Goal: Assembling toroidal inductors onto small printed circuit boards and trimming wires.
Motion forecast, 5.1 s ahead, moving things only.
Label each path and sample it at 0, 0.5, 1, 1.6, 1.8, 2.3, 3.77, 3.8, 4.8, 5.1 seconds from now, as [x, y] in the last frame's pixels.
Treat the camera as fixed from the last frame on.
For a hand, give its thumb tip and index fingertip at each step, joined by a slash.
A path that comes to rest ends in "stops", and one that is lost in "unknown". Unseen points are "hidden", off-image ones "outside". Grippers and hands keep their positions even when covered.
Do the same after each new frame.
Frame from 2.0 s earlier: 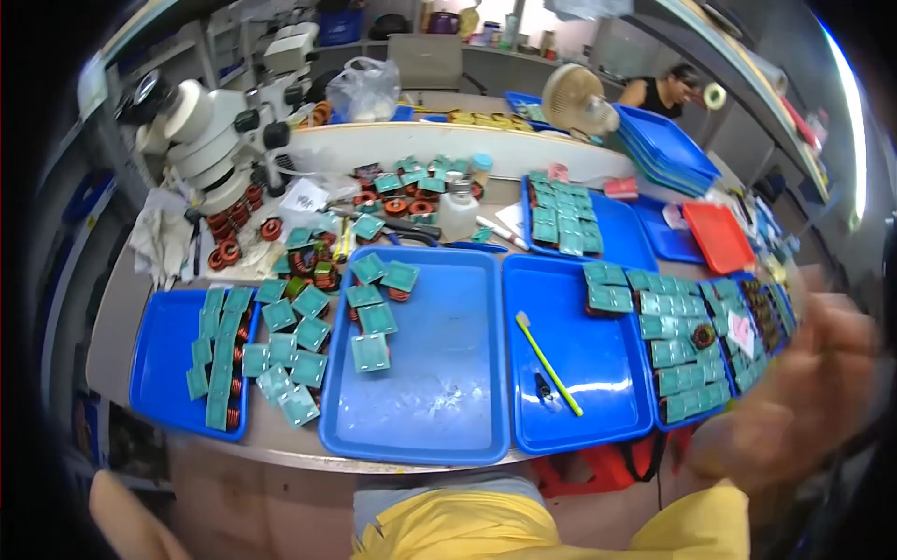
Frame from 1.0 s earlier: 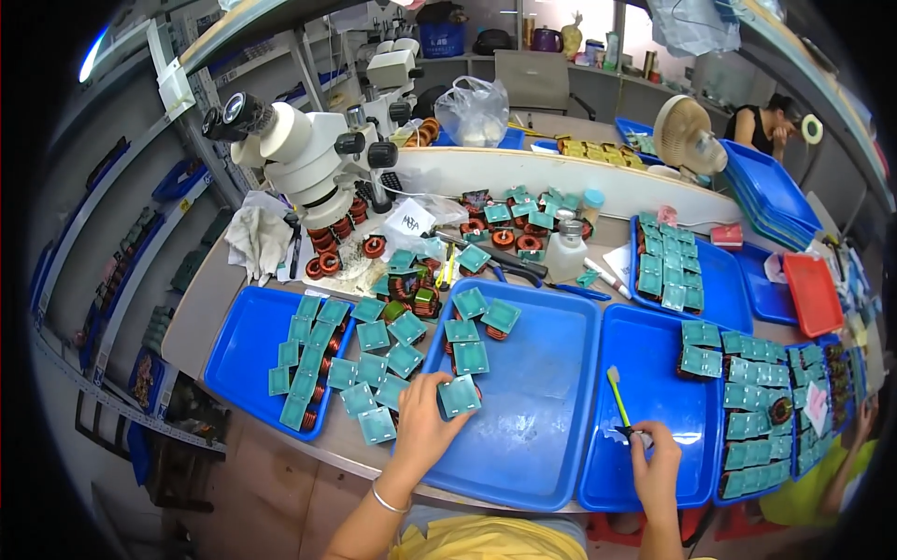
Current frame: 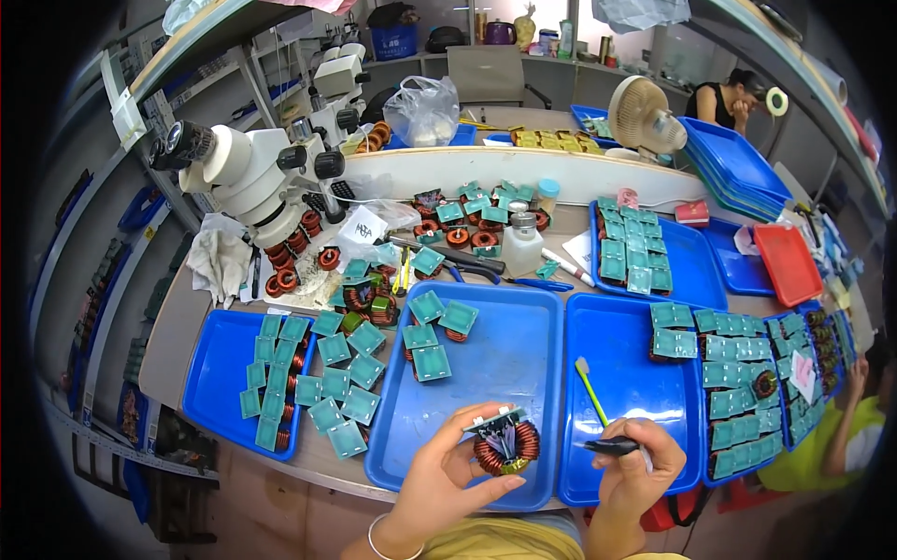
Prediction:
black pointed hand tool: [612, 447] [595, 466] [605, 447] [601, 434] [607, 445] [588, 453] [543, 509] stops
toroidal inductor on green circuit board: [505, 441] [511, 475] [515, 481] [528, 485] [531, 490] [525, 491] [507, 493] stops
left hand: [524, 485]/[505, 411] [531, 514]/[512, 437] [529, 528]/[518, 448] [524, 534]/[521, 447] [524, 539]/[524, 458] [534, 533]/[506, 452] [532, 526]/[496, 470] stops
right hand: [619, 450]/[620, 429] [604, 477]/[606, 451] [607, 479]/[618, 435] [525, 521]/[618, 428] [526, 526]/[622, 443] [534, 526]/[607, 457] [548, 519]/[571, 516] stops

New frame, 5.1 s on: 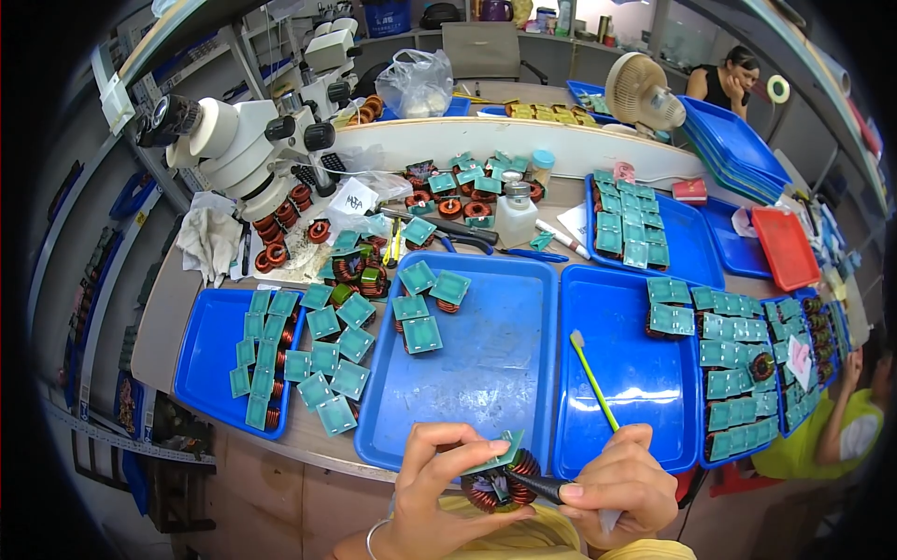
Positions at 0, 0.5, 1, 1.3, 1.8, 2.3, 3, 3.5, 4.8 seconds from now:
black pointed hand tool: [542, 487] [538, 485] [535, 487] [537, 485] [538, 489] [539, 494] [567, 403] [582, 409] [569, 418]
left hand: [525, 505]/[494, 448] [520, 499]/[494, 445] [518, 495]/[494, 442] [518, 497]/[494, 442] [523, 502]/[494, 443] [526, 505]/[492, 443] [521, 510]/[490, 444] [525, 522]/[487, 452] [511, 521]/[487, 446]
right hand: [539, 501]/[570, 493] [533, 502]/[564, 491] [538, 499]/[555, 498] [536, 500]/[556, 498] [536, 502]/[558, 500] [537, 508]/[559, 505] [523, 510]/[583, 399] [517, 513]/[593, 412] [513, 517]/[576, 421]

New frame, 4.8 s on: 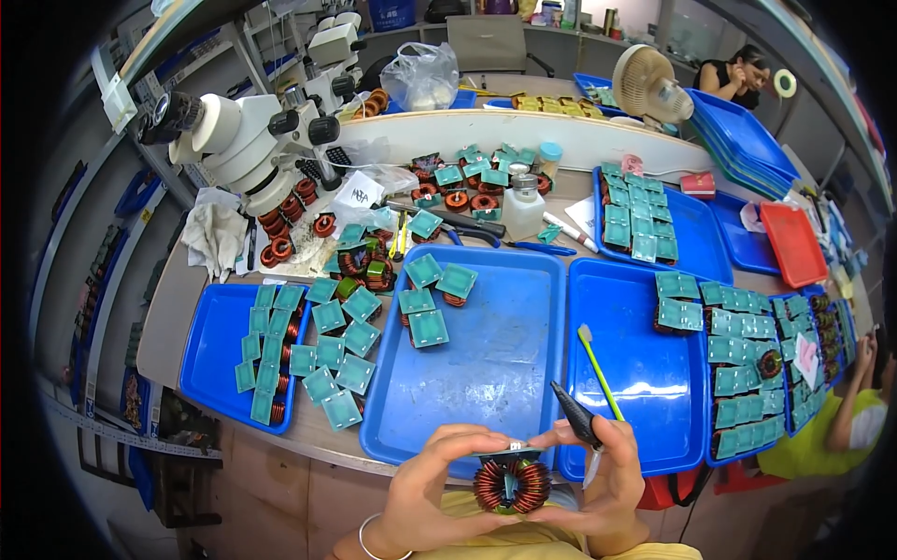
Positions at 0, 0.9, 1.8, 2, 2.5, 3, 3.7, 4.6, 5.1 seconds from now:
black pointed hand tool: [577, 416] [560, 371] [538, 381] [533, 382] [540, 387] [547, 398] [591, 382] [625, 413] [617, 420]
toroidal inductor on green circuit board: [512, 480] [450, 436] [400, 429] stops
toroidal inductor on green circuit board: [428, 329] [428, 329] [428, 329] [428, 329] [428, 329] [434, 337] [521, 446] [538, 489] [537, 497]
left hand: [516, 520]/[494, 444] [463, 467]/[438, 418] [408, 438]/[366, 417] [382, 434]/[343, 409] [377, 402]/[357, 360] [434, 347]/[424, 321] [509, 488]/[501, 418] [529, 530]/[522, 447] [529, 544]/[522, 455]
right hand: [519, 516]/[584, 419] [516, 462]/[566, 374] unknown

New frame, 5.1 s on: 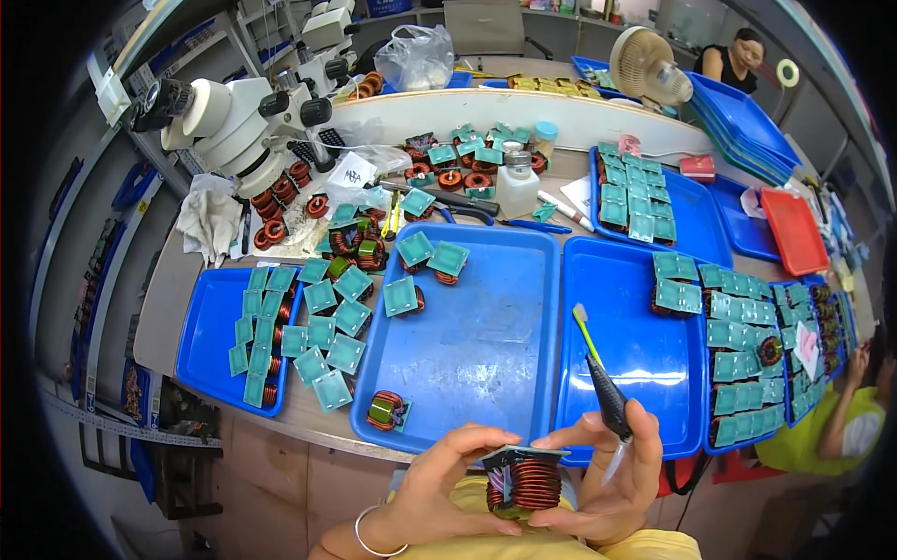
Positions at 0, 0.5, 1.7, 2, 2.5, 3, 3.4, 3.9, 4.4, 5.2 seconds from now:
black pointed hand tool: [610, 400] [561, 489] [539, 478] [540, 475] [536, 472] [535, 476] [537, 473] [536, 476] [535, 475] [544, 469]
toroidal inductor on green circuit board: [524, 480] [506, 471] [496, 472] [496, 477] [493, 479] stops
left hand: [518, 530]/[510, 435] [522, 516]/[499, 439] stops
right hand: [516, 522]/[620, 406] [554, 515]/[584, 494] [532, 501]/[558, 486] [532, 494]/[559, 482] [530, 494]/[556, 481] [530, 497]/[554, 483] [533, 494]/[556, 481] [533, 496]/[554, 482] [536, 494]/[554, 482] [545, 484]/[564, 463]

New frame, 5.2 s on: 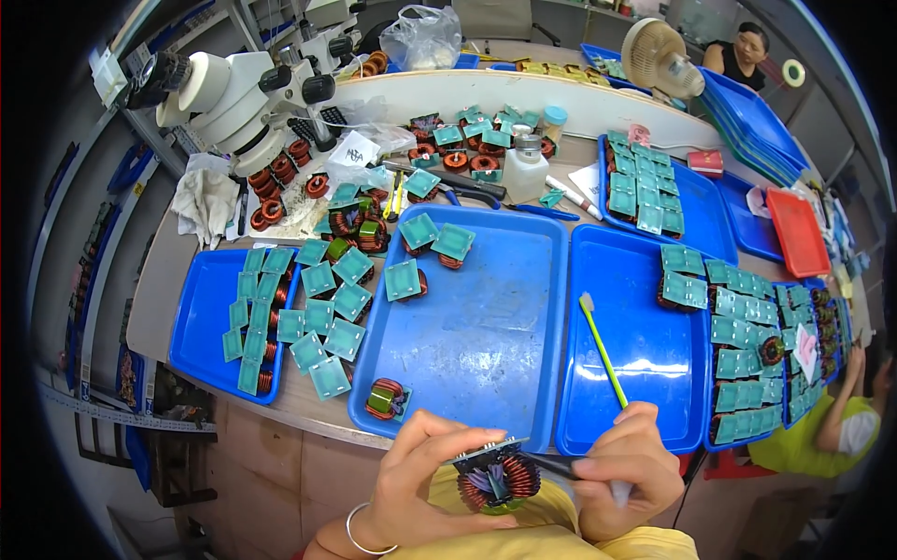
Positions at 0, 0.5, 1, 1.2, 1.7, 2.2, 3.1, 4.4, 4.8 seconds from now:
black pointed hand tool: [555, 466] [574, 397] [580, 382] [569, 393] [588, 398] [583, 392] [539, 475] [550, 465] [549, 378]
toroidal inductor on green circuit board: [496, 475] [520, 476] [504, 471] [509, 473] [513, 472] [511, 477] [496, 466] [487, 461] [493, 457]
left hand: [514, 516]/[494, 435] [514, 517]/[493, 436] [509, 516]/[492, 420] [513, 521]/[497, 433] [509, 520]/[493, 434] [513, 528]/[481, 447] [514, 505]/[466, 448] [512, 499]/[457, 450] [495, 513]/[464, 427]
right hand: [554, 482]/[576, 461] [513, 515]/[590, 396] [522, 512]/[591, 384] [516, 514]/[581, 396] [520, 512]/[595, 400] [522, 513]/[595, 392] [535, 498]/[556, 480] [540, 497]/[568, 457] [508, 494]/[560, 379]

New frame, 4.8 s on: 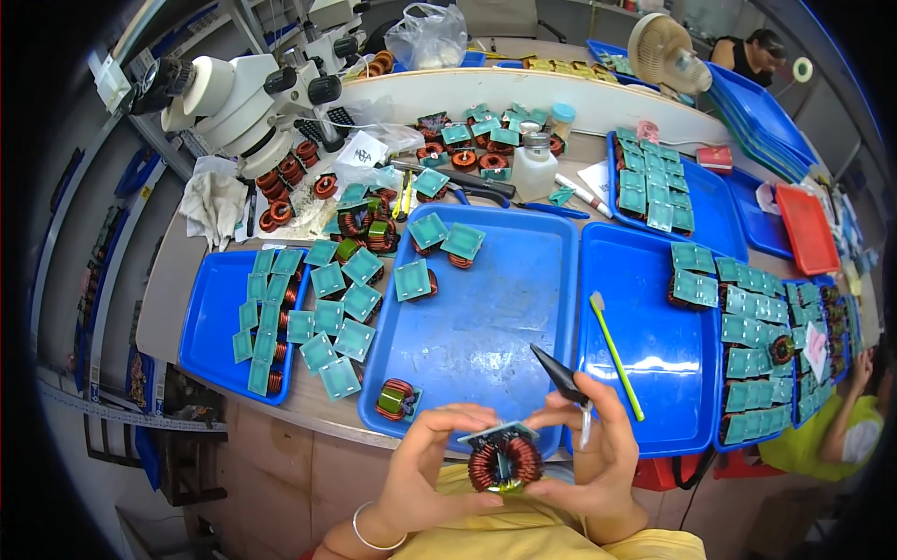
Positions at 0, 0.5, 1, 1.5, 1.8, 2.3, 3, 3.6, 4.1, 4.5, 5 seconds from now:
black pointed hand tool: [561, 377] [496, 352] [507, 329] [546, 345] [572, 364] [593, 367] [617, 401] [634, 409] [630, 397] [606, 387] [580, 472]
toroidal inductor on green circuit board: [503, 456] [473, 429] [447, 408] stops
toroidal inductor on green circuit board: [415, 280] [415, 280] [415, 280] [421, 278] [469, 326] [529, 438] [534, 461] [543, 461] [541, 461] [538, 458] [534, 474]
left hand: [504, 512]/[475, 425] [477, 461]/[485, 421] [451, 435]/[458, 397] [425, 307]/[421, 262] [457, 332]/[449, 298] [515, 471]/[516, 408] [523, 506]/[517, 433] [528, 498]/[534, 422] [499, 452]/[519, 413] [539, 511]/[521, 416] [537, 513]/[521, 431]
right hand: [518, 493]/[571, 377] [490, 425]/[504, 349] [489, 399]/[513, 329] [529, 411]/[554, 345] [536, 425]/[581, 357] [520, 484]/[600, 371] [520, 513]/[638, 400] [525, 505]/[649, 417] [524, 504]/[636, 413] [543, 502]/[632, 391] [571, 486]/[591, 468]

